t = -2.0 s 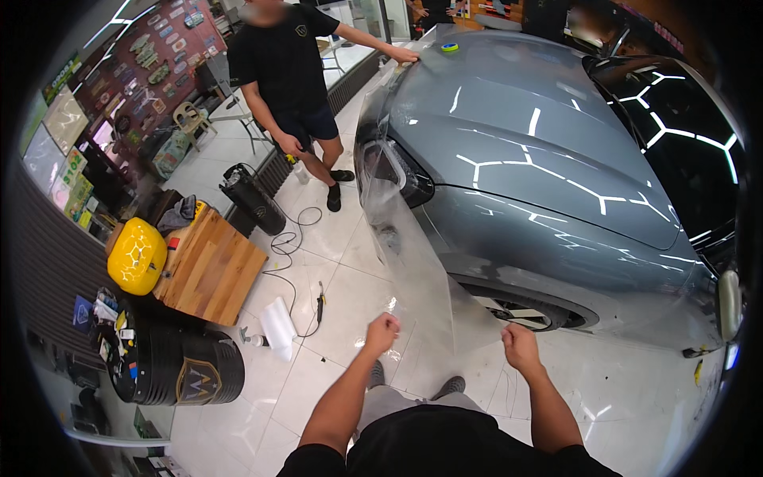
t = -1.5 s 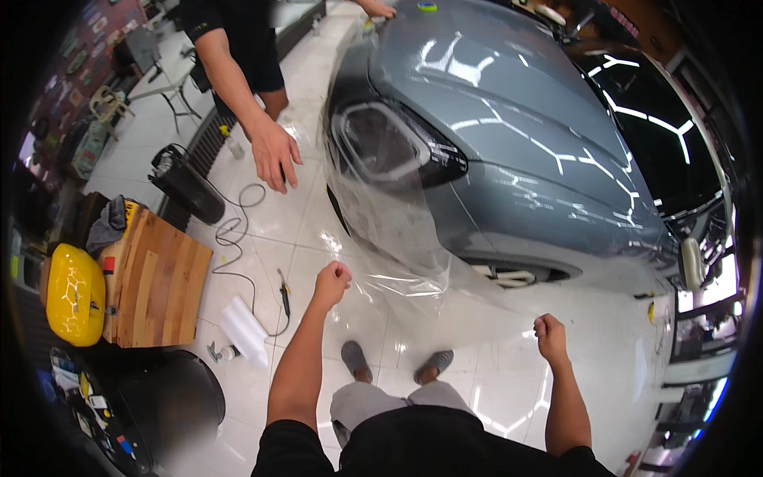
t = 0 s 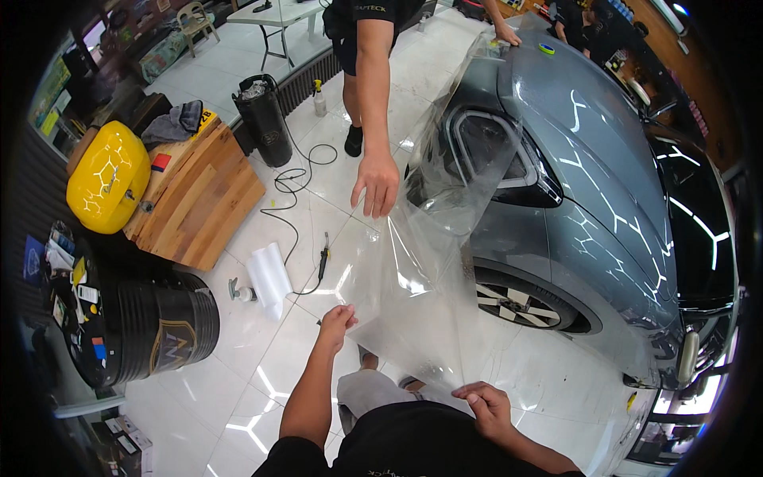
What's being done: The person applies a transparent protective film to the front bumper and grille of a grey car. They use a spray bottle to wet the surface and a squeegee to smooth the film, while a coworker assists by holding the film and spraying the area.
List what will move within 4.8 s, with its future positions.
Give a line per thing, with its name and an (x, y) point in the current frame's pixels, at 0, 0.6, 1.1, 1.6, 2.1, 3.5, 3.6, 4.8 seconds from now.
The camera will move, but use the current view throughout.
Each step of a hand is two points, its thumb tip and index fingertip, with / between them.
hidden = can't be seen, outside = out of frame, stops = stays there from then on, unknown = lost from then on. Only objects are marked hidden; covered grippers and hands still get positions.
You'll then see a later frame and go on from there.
transparent protective film sheet: (423, 256) (464, 268) (471, 268) (476, 276) (466, 280) (487, 261) (490, 257) (508, 255)
left hand: (351, 303)/(354, 309) (367, 317)/(370, 331) (379, 310)/(383, 320) (379, 331)/(381, 334) (370, 315)/(372, 315) (390, 341)/(390, 346) (388, 343)/(388, 345) (408, 332)/(404, 331)
right hand: (470, 395)/(461, 396) (534, 380)/(524, 387) (554, 376)/(550, 383) (567, 376)/(562, 383) (574, 375)/(569, 382) (583, 373)/(579, 382) (583, 372)/(579, 381) (574, 367)/(573, 374)

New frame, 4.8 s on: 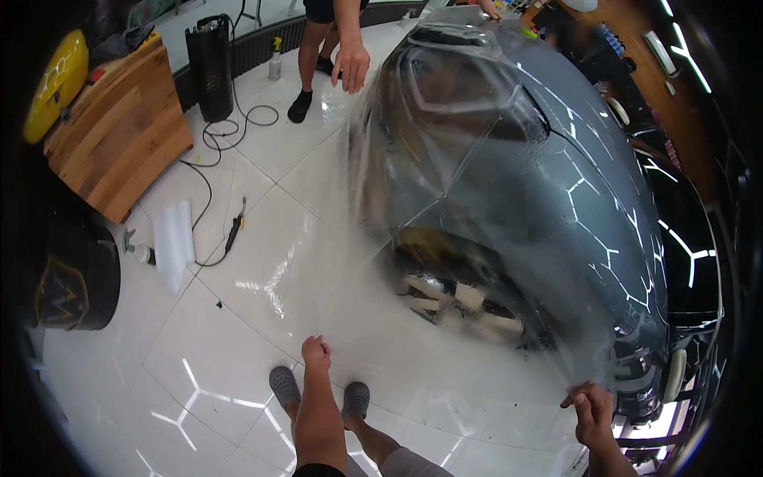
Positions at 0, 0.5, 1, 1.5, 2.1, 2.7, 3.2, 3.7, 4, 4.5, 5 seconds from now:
transparent protective film sheet: (459, 227) (443, 226) (424, 222) (428, 215) (428, 215) (436, 217) (422, 184) (397, 177) (404, 176) (400, 166) (402, 156)
left hand: (319, 335)/(314, 334) (296, 335)/(293, 336) (292, 333)/(289, 335) (284, 331)/(285, 336) (293, 338)/(292, 343) (304, 342)/(305, 348) (253, 379)/(253, 389) (189, 346)/(191, 352) (171, 367)/(173, 371) (156, 359)/(159, 363) (165, 330)/(167, 334)
right hand: (578, 392)/(573, 402) (558, 428)/(550, 436) (541, 453)/(530, 458) (531, 460)/(520, 464) (537, 458)/(526, 461) (550, 451)/(539, 458) (548, 422)/(541, 433) (562, 420)/(557, 431) (590, 449)/(583, 458) (595, 469)/outside (545, 468)/(532, 476)

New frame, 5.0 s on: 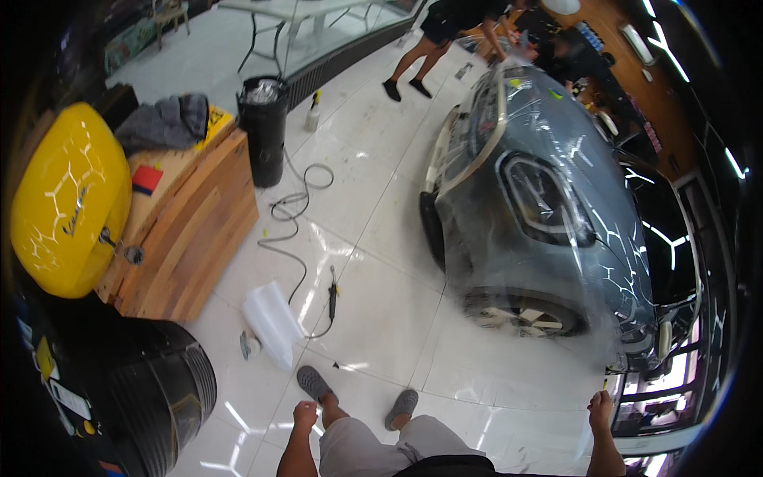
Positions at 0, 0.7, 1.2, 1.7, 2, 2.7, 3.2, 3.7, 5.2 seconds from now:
transparent protective film sheet: (519, 256) (540, 267) (524, 245) (538, 224) (561, 230) (532, 200) (476, 160) (304, 137) (377, 111)
left hand: (315, 401)/(314, 404) (412, 392)/(403, 390) (362, 405)/(351, 405) (391, 392)/(383, 386) (478, 409)/(480, 388) (407, 401)/(407, 395) (318, 359)/(325, 319) (148, 197)/(156, 194) (166, 267)/(168, 283)
right hand: (598, 393)/(594, 399) (568, 395)/(565, 396) (555, 400)/(552, 400) (516, 403)/(508, 402) (496, 409)/(483, 400) (444, 432)/(431, 421) (293, 385)/(315, 374) (337, 308)/(329, 304) (311, 64)/(311, 66)

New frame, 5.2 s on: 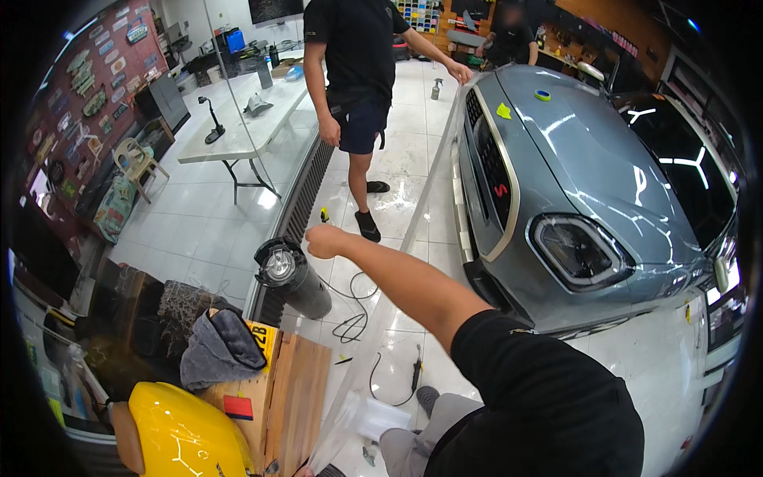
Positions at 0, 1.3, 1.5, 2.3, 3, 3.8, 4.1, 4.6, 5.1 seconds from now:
transparent protective film sheet: (399, 262) (418, 308) (418, 322) (410, 194) (407, 205) (404, 235) (406, 252) (426, 274) (436, 325)
spray bottle with yellow trigger head: (324, 217) (327, 224) (341, 228) (512, 188) (562, 324) (539, 322) (561, 338) (548, 368) (520, 408)
left hand: (311, 474)/outside (340, 462)/(336, 466) (316, 474)/(322, 471) (281, 375)/(280, 369) (285, 419)/(282, 412) outside outside outside outside
right hand: (315, 251)/(315, 247) (331, 222)/(328, 221) (336, 229)/(337, 227) (518, 139)/(524, 125) (559, 288)/(569, 272) (526, 302)/(531, 279) (545, 315)/(541, 295) (536, 340)/(538, 318) (512, 391)/(521, 368)

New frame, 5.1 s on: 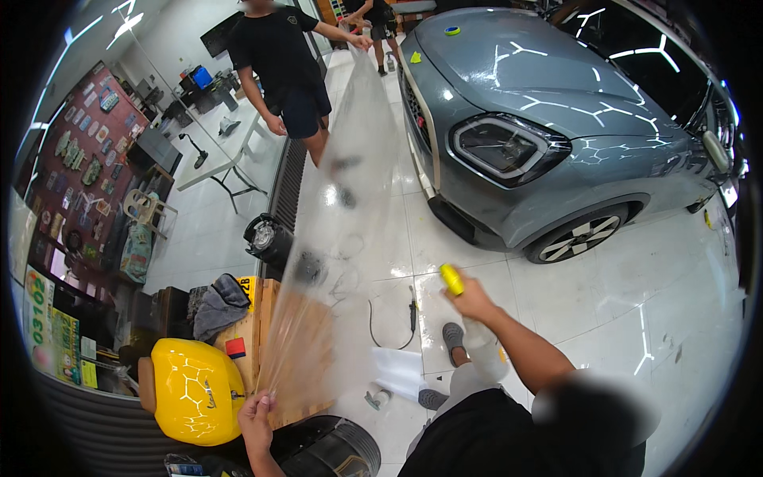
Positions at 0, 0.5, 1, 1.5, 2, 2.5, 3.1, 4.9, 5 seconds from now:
transparent protective film sheet: (340, 227) (327, 248) (315, 244) (310, 266) (291, 300) (343, 314) (462, 249) (483, 261) (484, 261)
spray bottle with yellow trigger head: (465, 308) (498, 322) (503, 294) (436, 337) (395, 347) (411, 375) stops
left hand: (266, 398)/(269, 395) (290, 410)/(292, 407) (296, 403)/(300, 401) (278, 401)/(280, 397) (272, 420)/(267, 416) (364, 427)/(364, 424) (548, 362)/(541, 353) (440, 350)/(449, 350) (440, 350)/(448, 350)
right hand: (445, 287)/(450, 263) (474, 279)/(481, 257) (482, 249)/(493, 222) (417, 332)/(421, 320) (398, 358)/(393, 352) (427, 378)/(418, 374) (543, 349)/(544, 348) (537, 379)/(540, 379) (536, 381)/(539, 381)

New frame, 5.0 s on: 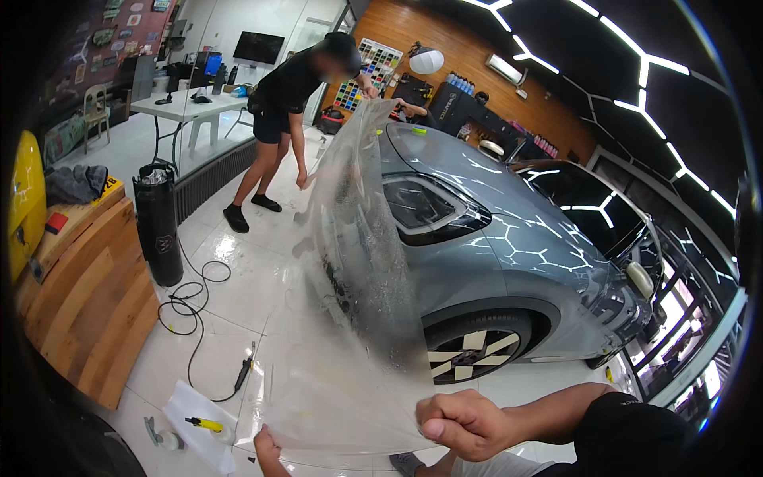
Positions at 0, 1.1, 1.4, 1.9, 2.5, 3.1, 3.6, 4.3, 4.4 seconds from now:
transparent protective film sheet: (355, 298) (390, 323) (385, 326) (382, 320) (387, 311) (390, 315) (388, 317) (419, 331) (415, 329)
left hand: (262, 420)/(273, 425) (324, 445)/(324, 451) (323, 448)/(321, 454) (319, 451)/(319, 458) (331, 449)/(329, 453) (336, 446)/(329, 446) (342, 445)/(335, 445) (361, 451)/(355, 451) (358, 451)/(352, 451)
right hand: (428, 428)/(434, 434) (513, 427)/(523, 429) (519, 446)/(524, 444) (513, 444)/(520, 441) (541, 400)/(549, 399) (524, 393)/(531, 395) (509, 408)/(517, 408) (547, 420)/(557, 418) (547, 421)/(557, 418)

